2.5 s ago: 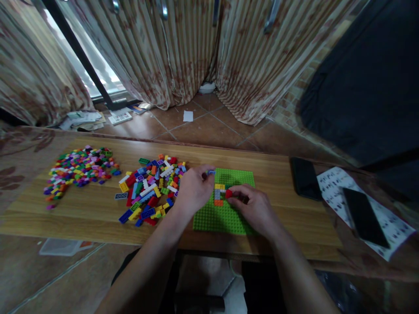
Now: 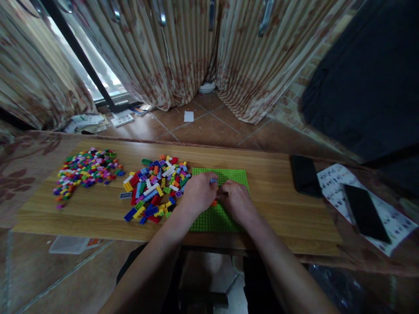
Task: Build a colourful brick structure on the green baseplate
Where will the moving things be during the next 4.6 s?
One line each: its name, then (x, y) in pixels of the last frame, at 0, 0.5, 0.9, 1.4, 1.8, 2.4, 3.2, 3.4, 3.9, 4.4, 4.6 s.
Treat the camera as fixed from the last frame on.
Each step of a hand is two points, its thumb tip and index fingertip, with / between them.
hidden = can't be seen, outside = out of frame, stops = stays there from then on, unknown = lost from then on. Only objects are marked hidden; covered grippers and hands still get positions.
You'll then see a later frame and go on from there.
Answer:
small light blue brick: (213, 180) (217, 177) (227, 181) (231, 194) (218, 195) (220, 197) (220, 198) (220, 198) (222, 198) stops
left hand: (214, 182)/(218, 179) (215, 176)/(219, 175) (224, 182)/(229, 176) (209, 182)/(213, 176) (213, 192)/(210, 183) (213, 191)/(210, 183) (213, 192)/(211, 183) (213, 192)/(211, 183) (217, 196)/(211, 182) stops
right hand: (218, 195)/(216, 198) (237, 179)/(233, 177) (228, 190)/(225, 178) (229, 190)/(231, 187) (220, 194)/(223, 195) (224, 193)/(222, 195) (224, 193)/(221, 195) (223, 192)/(222, 195) (221, 192)/(225, 198) (229, 186)/(232, 194) (251, 174)/(249, 183)

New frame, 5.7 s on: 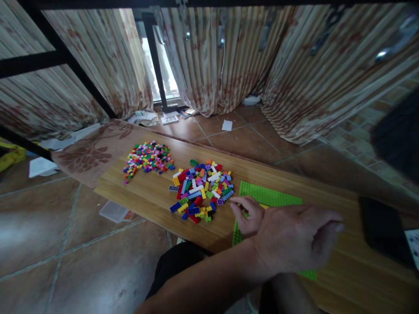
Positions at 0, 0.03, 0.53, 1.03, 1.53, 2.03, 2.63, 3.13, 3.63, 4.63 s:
left hand: (340, 227)/(341, 223) (340, 227)/(342, 223) (312, 212)/(319, 218) (275, 177)/(280, 179) (264, 202)/(262, 194) (261, 206)/(258, 202) (261, 208)/(261, 204) (261, 207)/(260, 206) (258, 204)/(257, 203) (259, 204)/(257, 201)
right hand: (233, 203)/(227, 202) (229, 203)/(223, 200) (209, 196)/(205, 192) (269, 196)/(270, 190) (288, 220)/(284, 217) (286, 229)/(281, 218) (281, 226)/(279, 219) (285, 215)/(285, 219) (279, 213)/(284, 222) (294, 213)/(291, 221)

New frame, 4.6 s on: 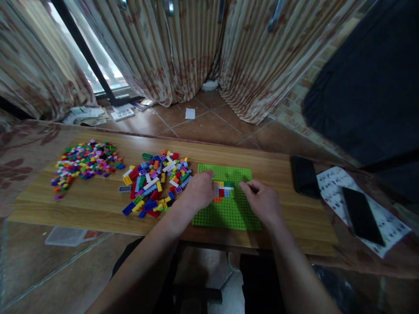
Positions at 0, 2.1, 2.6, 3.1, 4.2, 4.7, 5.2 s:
small purple brick: hidden hidden hidden (174, 192) hidden (193, 187) (223, 196)
left hand: (214, 184)/(213, 182) (250, 191)/(257, 188) (247, 187)/(253, 186) (241, 182)/(251, 181) (229, 169)/(238, 169) (192, 146)/(193, 145) (215, 179)/(218, 181)
right hand: (241, 184)/(241, 191) (160, 202)/(155, 200) (175, 185)/(177, 183) (176, 185)/(174, 183) unknown

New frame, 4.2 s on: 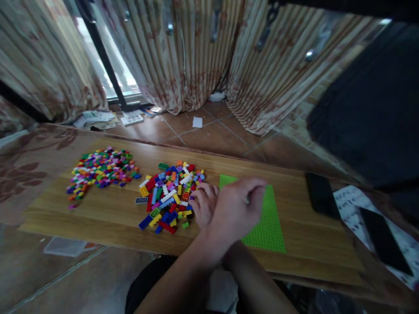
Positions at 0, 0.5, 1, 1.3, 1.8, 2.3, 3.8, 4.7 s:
small purple brick: hidden (215, 203) (243, 212) (256, 217) (253, 215) stops
left hand: (262, 189)/(270, 188) (224, 163)/(223, 161) (238, 194)/(240, 197) (240, 200)/(238, 203) (242, 205)/(240, 200) (253, 207)/(244, 186) (244, 184)/(231, 170) (224, 169)/(220, 163)

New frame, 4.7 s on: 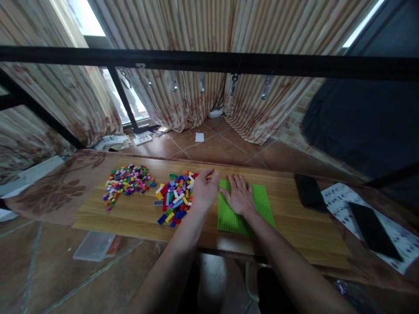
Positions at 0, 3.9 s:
left hand: (218, 173)/(216, 169) (183, 259)/(181, 270)
right hand: (222, 188)/(231, 177) (291, 291)/(283, 284)

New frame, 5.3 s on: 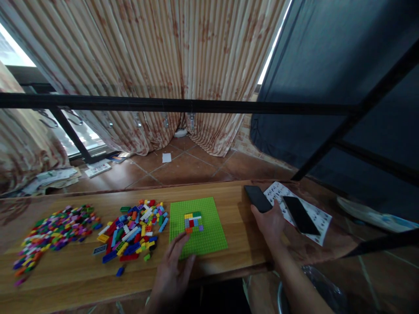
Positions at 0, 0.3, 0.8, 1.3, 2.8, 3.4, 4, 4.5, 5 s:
black smartphone with rounded corners: (259, 199) (226, 227) (163, 288) (163, 292) (174, 287) (196, 265) (250, 223) (256, 201) (255, 202)
left hand: (192, 256)/(190, 237) (189, 234)/(205, 224) (141, 261)/(175, 246) (146, 262)/(182, 257) (159, 255)/(188, 250) (177, 238)/(203, 237) (202, 235)/(220, 242) unknown
right hand: (253, 206)/(274, 201) (224, 248)/(250, 228) (178, 300)/(188, 257) (184, 305)/(192, 265) (196, 278)/(194, 264) (218, 294)/(209, 278) (267, 244)/(264, 241) (268, 212)/(268, 209) (270, 212)/(270, 209)

